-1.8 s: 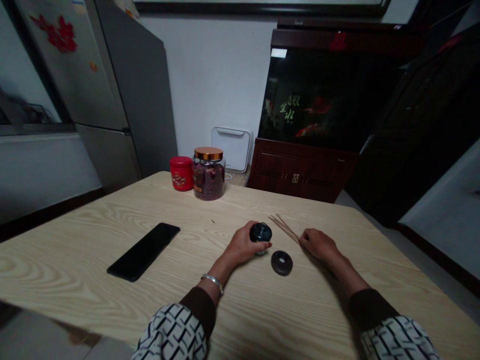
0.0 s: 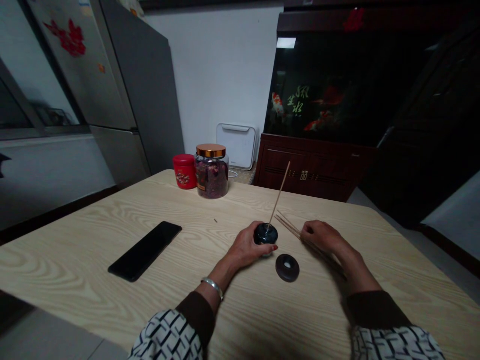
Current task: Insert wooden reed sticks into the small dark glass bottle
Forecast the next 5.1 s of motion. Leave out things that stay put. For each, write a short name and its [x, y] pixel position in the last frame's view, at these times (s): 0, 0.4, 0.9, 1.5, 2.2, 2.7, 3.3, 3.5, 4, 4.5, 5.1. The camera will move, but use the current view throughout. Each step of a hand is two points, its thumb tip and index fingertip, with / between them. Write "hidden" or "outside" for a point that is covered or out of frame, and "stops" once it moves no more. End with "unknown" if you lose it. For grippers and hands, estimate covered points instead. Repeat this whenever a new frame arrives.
wooden reed stick: [301, 235] [326, 190] [295, 193] [283, 195] hidden hidden hidden hidden hidden hidden hidden
wooden reed stick: hidden hidden hidden [303, 238] [311, 218] [315, 186] [282, 196] hidden hidden hidden hidden
wooden reed stick: hidden hidden hidden hidden hidden hidden hidden [301, 236] [304, 232] [319, 189] [286, 200]
right hand: [305, 233]/[306, 237] [327, 190]/[328, 192] [287, 203]/[290, 205] [307, 239]/[307, 239] [312, 221]/[313, 221] [302, 196]/[307, 195] [306, 234]/[307, 236] [306, 240]/[306, 239] [307, 233]/[309, 236] [316, 190]/[320, 192] [291, 215]/[293, 220]

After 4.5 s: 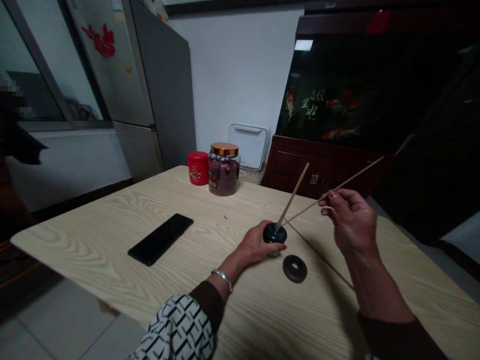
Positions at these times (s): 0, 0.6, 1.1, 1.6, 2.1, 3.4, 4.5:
wooden reed stick: [333, 191] [297, 201] [297, 201] [297, 201] [297, 201] hidden hidden
wooden reed stick: hidden hidden [308, 244] [315, 231] [345, 185] [305, 198] hidden
wooden reed stick: hidden hidden hidden [319, 255] [319, 255] [311, 247] [320, 186]
right hand: [331, 191]/[335, 194] [302, 216]/[303, 221] [314, 246]/[313, 246] [318, 234]/[318, 234] [333, 192]/[339, 192] [316, 252]/[316, 251] [306, 200]/[312, 195]

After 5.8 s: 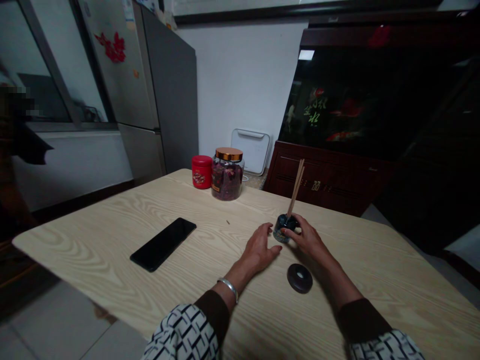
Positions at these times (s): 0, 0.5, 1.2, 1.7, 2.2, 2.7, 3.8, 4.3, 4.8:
small dark glass bottle: [284, 228] [290, 233] [290, 233] [290, 233] [282, 234] [282, 244] [283, 247] [285, 251] [286, 252]
round dark brown lid: [299, 278] [299, 278] [299, 278] [299, 278] [299, 278] [299, 278] [316, 233] [294, 234] [290, 234]
bunch of wooden reed sticks: [295, 189] [301, 190] [301, 190] [301, 190] [298, 196] [361, 177] [333, 293] stops
left hand: [280, 248]/[273, 224] [275, 239]/[275, 218] [287, 221]/[278, 169] [281, 216]/[280, 193] [289, 250]/[279, 219] [293, 262]/[284, 234] [290, 271]/[284, 240] [293, 274]/[286, 243] [292, 273]/[289, 241]
right hand: [285, 228]/[288, 214] [322, 240]/[317, 221] [422, 226]/[393, 164] [338, 213]/[325, 196] [285, 227]/[283, 220] [331, 187]/[323, 197] [312, 236]/[312, 222] [295, 242]/[294, 224] [280, 236]/[291, 227]

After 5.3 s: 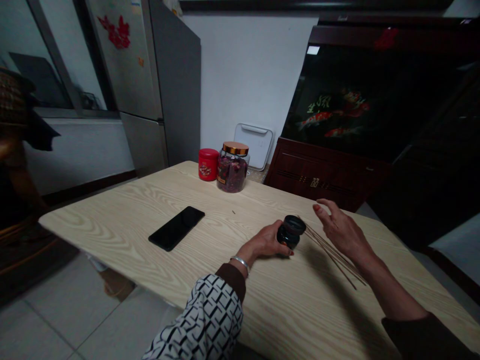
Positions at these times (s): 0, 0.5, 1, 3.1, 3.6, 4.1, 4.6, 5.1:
round dark brown lid: [294, 224] [292, 226] [293, 226] [293, 225] [294, 225] [292, 224] [294, 222] [311, 250]
right hand: [313, 207]/[314, 203] [303, 216]/[303, 206] [291, 231]/[288, 217] [287, 227]/[295, 220] [291, 238]/[283, 205] [288, 232]/[287, 213] [289, 228]/[290, 219] [312, 253]/[317, 239]

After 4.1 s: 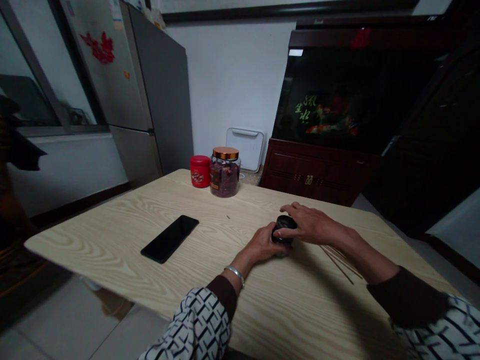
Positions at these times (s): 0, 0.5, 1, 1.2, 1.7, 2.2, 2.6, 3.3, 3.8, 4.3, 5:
round dark brown lid: [286, 224] [288, 222] [306, 249] [300, 261] [298, 265] stops
wooden reed stick: hidden hidden hidden hidden [321, 239] [323, 214] [323, 186] [292, 193] stops
wooden reed stick: hidden hidden hidden hidden hidden hidden hidden hidden [315, 237] [333, 201] [296, 192]
right hand: [281, 233]/[281, 214] [283, 229]/[284, 219] [307, 252]/[311, 238] [299, 269]/[305, 255] [323, 242]/[325, 246] [323, 217]/[324, 221] [311, 198]/[311, 199] [319, 222]/[318, 224] [321, 237]/[320, 239] [332, 204]/[333, 206] [299, 210]/[298, 215]

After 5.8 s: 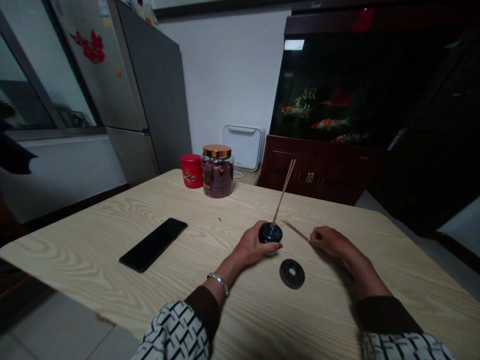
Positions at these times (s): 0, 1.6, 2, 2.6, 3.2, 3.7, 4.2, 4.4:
wooden reed stick: [310, 241] [295, 195] [295, 195] [295, 195] hidden hidden hidden hidden
wooden reed stick: hidden [309, 242] [313, 231] [335, 190] [294, 202] stops
wooden reed stick: hidden hidden hidden hidden hidden [307, 242] [311, 237] [352, 194]
right hand: [315, 241]/[315, 244] [313, 244]/[312, 244] [315, 233]/[315, 232] [333, 191]/[339, 188] [286, 209]/[288, 210] [313, 242]/[312, 242] [315, 236]/[316, 239] [349, 197]/[352, 198]

